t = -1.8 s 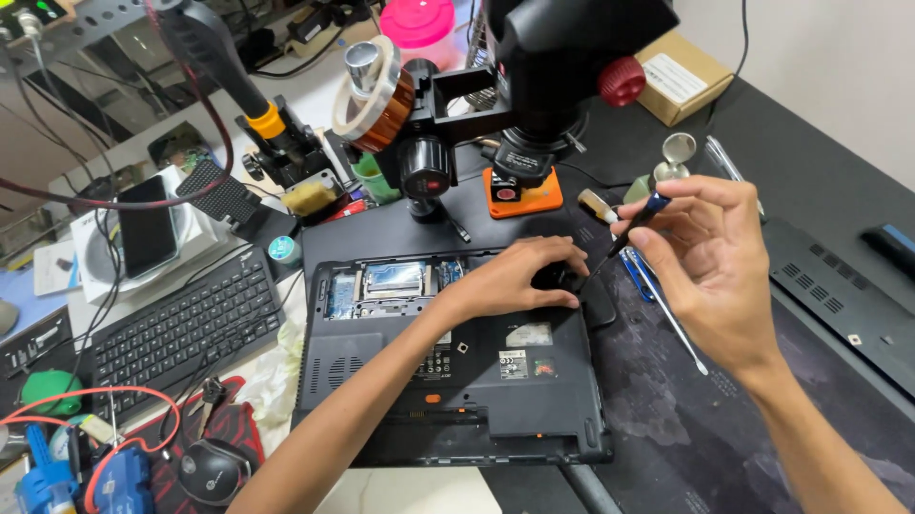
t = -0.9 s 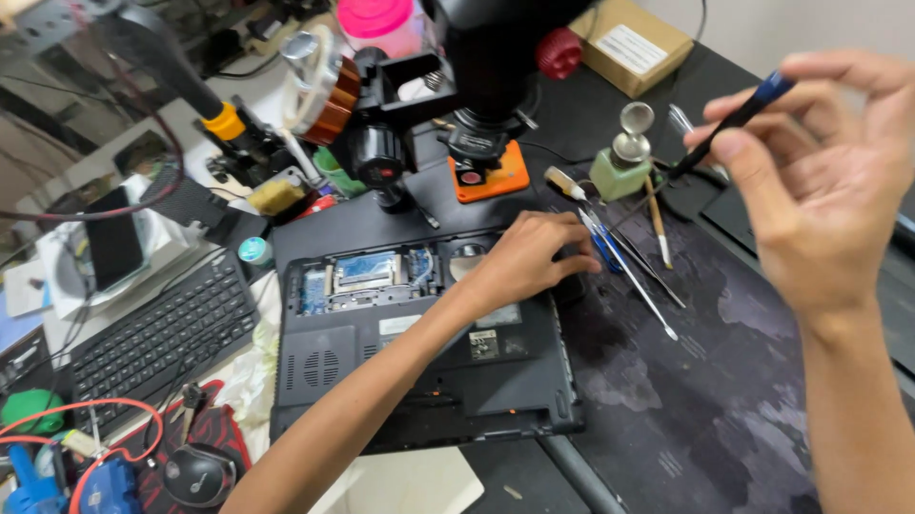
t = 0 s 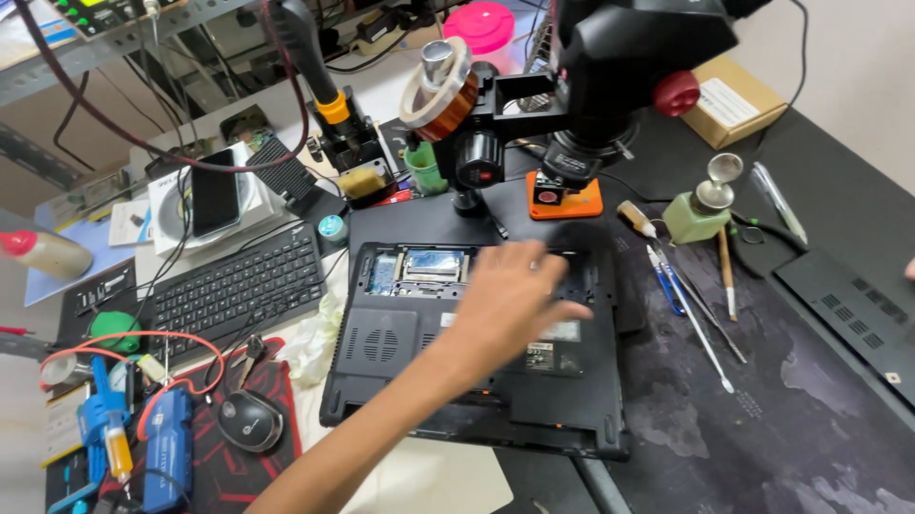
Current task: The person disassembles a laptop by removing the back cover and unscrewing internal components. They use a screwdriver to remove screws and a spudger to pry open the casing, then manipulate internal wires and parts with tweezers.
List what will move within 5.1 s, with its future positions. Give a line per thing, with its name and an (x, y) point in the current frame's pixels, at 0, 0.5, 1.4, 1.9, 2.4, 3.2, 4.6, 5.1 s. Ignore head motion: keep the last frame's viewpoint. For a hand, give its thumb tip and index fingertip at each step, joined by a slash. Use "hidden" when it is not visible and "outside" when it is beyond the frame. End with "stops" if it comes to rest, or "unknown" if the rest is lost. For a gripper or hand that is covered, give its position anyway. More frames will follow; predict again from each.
black laptop: (476, 351) (497, 351) (543, 352) (599, 330) (668, 349) (564, 368) (533, 351) (538, 347)
blue and black screwdriver: (763, 294) (662, 357) (723, 374) hidden hidden (807, 447) (686, 314) (652, 272)
left hand: (583, 315)/(554, 272) (379, 319)/(342, 298) (382, 335)/(366, 304) (441, 386)/(398, 322) (451, 398)/(406, 334) (397, 359)/(387, 290) (409, 340)/(368, 296) (385, 325)/(361, 300)
right hand: (855, 211)/(854, 173) (629, 363)/(648, 327) (690, 390)/(696, 357) unknown

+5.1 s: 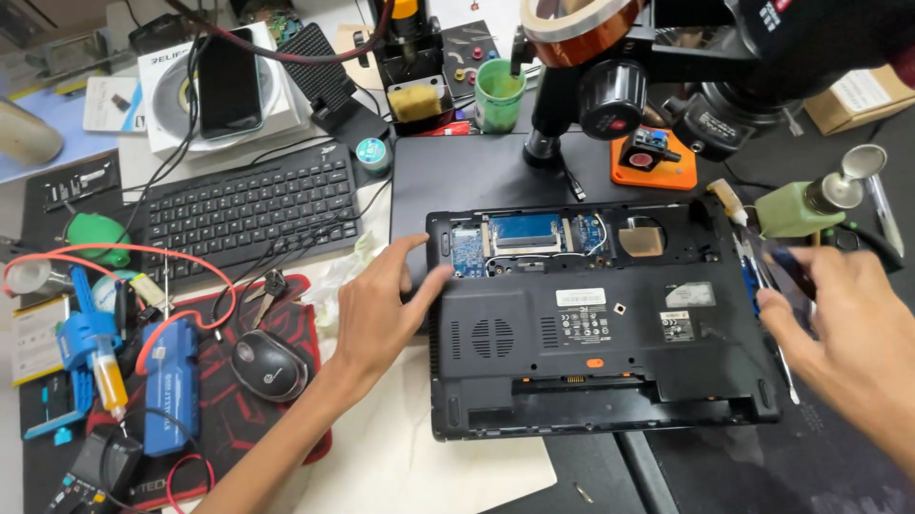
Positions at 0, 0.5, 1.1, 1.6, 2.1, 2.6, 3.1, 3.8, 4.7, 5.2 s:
blue and black screwdriver: (786, 267) (484, 204) (435, 210) (445, 202) (441, 207) (433, 211) (438, 202) (430, 201) (430, 196) (442, 190)
left hand: (450, 280)/(420, 244) (429, 262)/(434, 254) (441, 272)/(442, 261) stops
right hand: (754, 295)/(783, 254) (485, 215)/(522, 160) (423, 220)/(453, 168) (432, 210)/(457, 171) (437, 203)/(447, 172) (428, 212)/(443, 179) (429, 212)/(444, 174) (428, 209)/(440, 164) (432, 205)/(438, 154) (445, 200)/(461, 145)

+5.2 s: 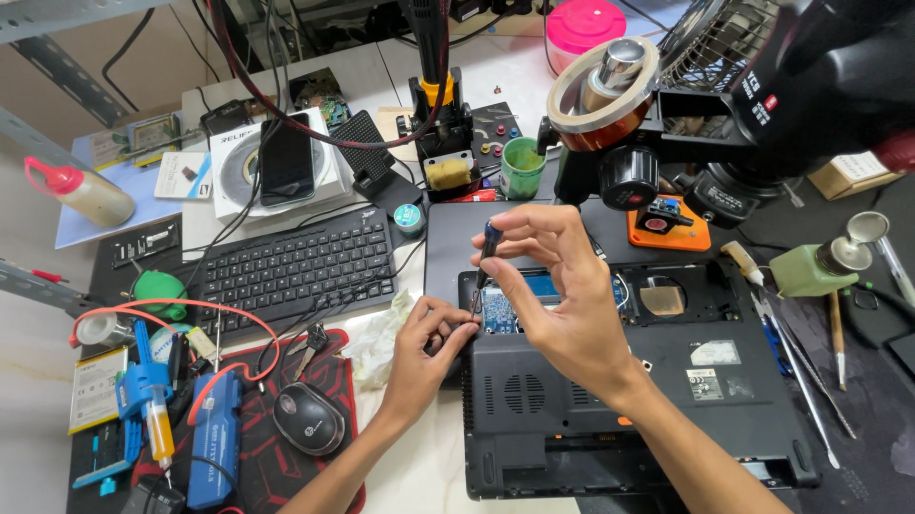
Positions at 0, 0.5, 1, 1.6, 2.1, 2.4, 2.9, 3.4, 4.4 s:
left hand: (472, 331)/(476, 321) (459, 329)/(463, 302) (458, 326)/(465, 305) (472, 332)/(477, 322) stops
right hand: (488, 268)/(503, 224) (497, 261)/(515, 216) (496, 265)/(510, 222) (505, 263)/(525, 218) (502, 262)/(522, 217) (495, 263)/(518, 221) (480, 279)/(495, 238) (480, 283)/(497, 248) (502, 262)/(521, 210)

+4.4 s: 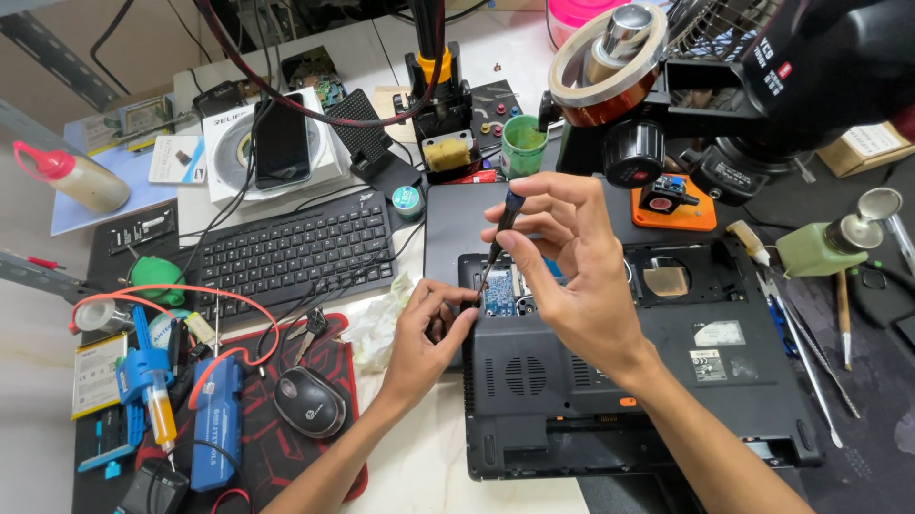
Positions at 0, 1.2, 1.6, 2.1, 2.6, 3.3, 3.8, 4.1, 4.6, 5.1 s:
black laptop: (631, 360) (631, 359) (586, 350) (588, 348) (594, 352) (583, 353) (592, 357) (607, 344) (605, 356) (582, 375)
blue and black screwdriver: (500, 236) (836, 430) (793, 457) outside outside (847, 402) (788, 428) (812, 432) (787, 431) (768, 430)
left hand: (470, 316)/(476, 298) (512, 300)/(502, 292) (755, 345)/(745, 333) (801, 368)/(806, 361) (763, 279)/(765, 264) (701, 266)/(699, 255) (745, 262)/(711, 259) (780, 269)/(753, 267) (743, 264)/(721, 262) (711, 270)/(691, 258)
right hand: (502, 242)/(521, 187) (801, 415)/(811, 398) (775, 452)/(772, 410) outside outside (814, 401)/(811, 372) (753, 427)/(756, 386) (775, 439)/(774, 396) (748, 432)/(753, 395) (724, 437)/(734, 402)

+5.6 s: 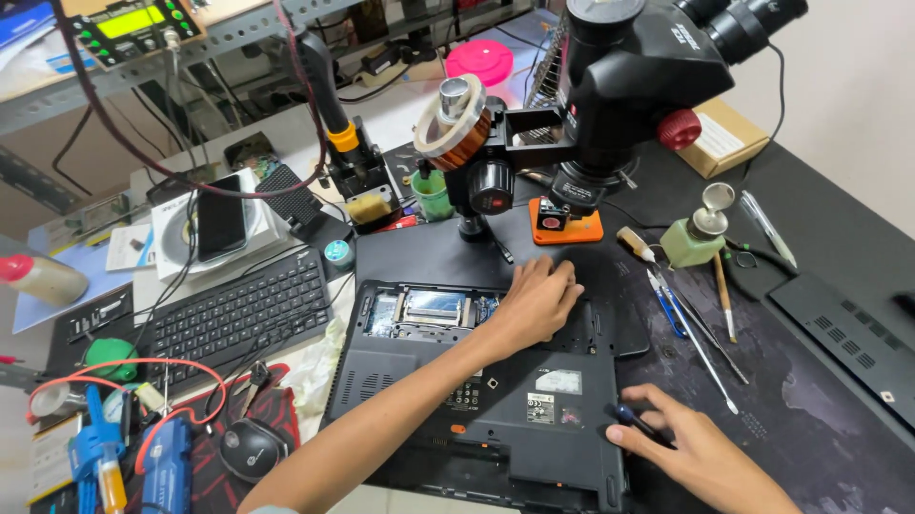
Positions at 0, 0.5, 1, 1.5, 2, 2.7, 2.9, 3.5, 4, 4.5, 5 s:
black laptop: (472, 393) (470, 400) (470, 385) (460, 381) (470, 376) stops
blue and black screwdriver: (643, 425) (637, 428) (616, 446) (660, 349) (732, 278) (683, 284) (677, 280) stops
left hand: (578, 286)/(567, 283) (390, 310)/(366, 288) (407, 273)/(391, 258) (546, 316)/(540, 286) (625, 327)/(636, 322) (626, 326)/(632, 322) (626, 330)/(631, 327) (624, 337)/(627, 331) stops
right hand: (615, 432)/(619, 400) (604, 430)/(617, 384) (591, 450)/(609, 407) (667, 382)/(659, 366) (731, 282)/(788, 246) (677, 283)/(739, 246) (676, 275)/(722, 253) (681, 270)/(698, 248) (672, 278)/(706, 250) (683, 280)/(705, 249) (681, 278)/(708, 248)

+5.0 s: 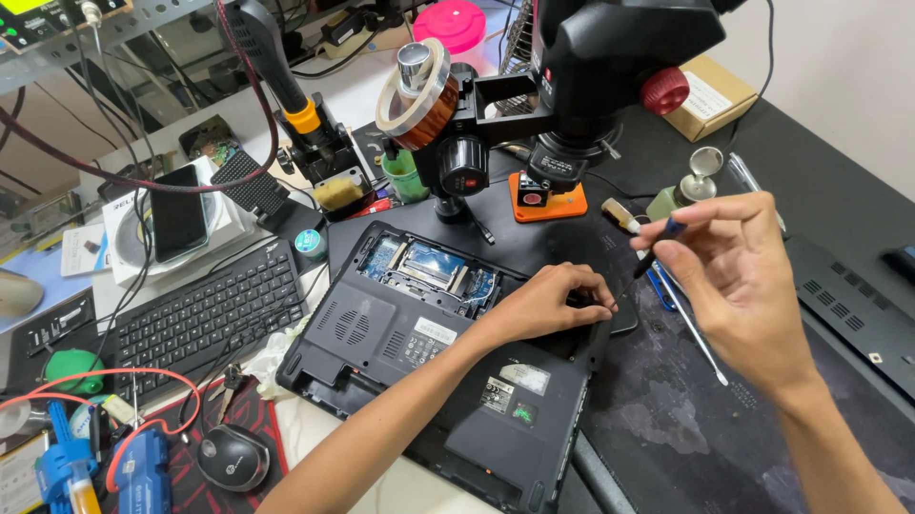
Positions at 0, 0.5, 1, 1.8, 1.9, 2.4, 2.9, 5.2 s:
black laptop: (449, 358) (448, 359) (446, 357) (438, 369) (438, 369) (438, 369) (450, 381) (584, 397)
blue and black screwdriver: (650, 256) (654, 253) (675, 236) outside (907, 216) (711, 234) (530, 293) outside
left hand: (607, 316)/(608, 308) (610, 317)/(612, 307) (611, 316)/(605, 304) (653, 319)/(673, 300) (654, 322)/(667, 303) (577, 391)/(565, 376) (354, 444)/(366, 445) (516, 299)/(534, 282)
right hand: (660, 253)/(688, 219) (651, 260)/(685, 217) (696, 231)/(730, 196) outside outside (743, 241)/(730, 208) (517, 307)/(522, 290) outside

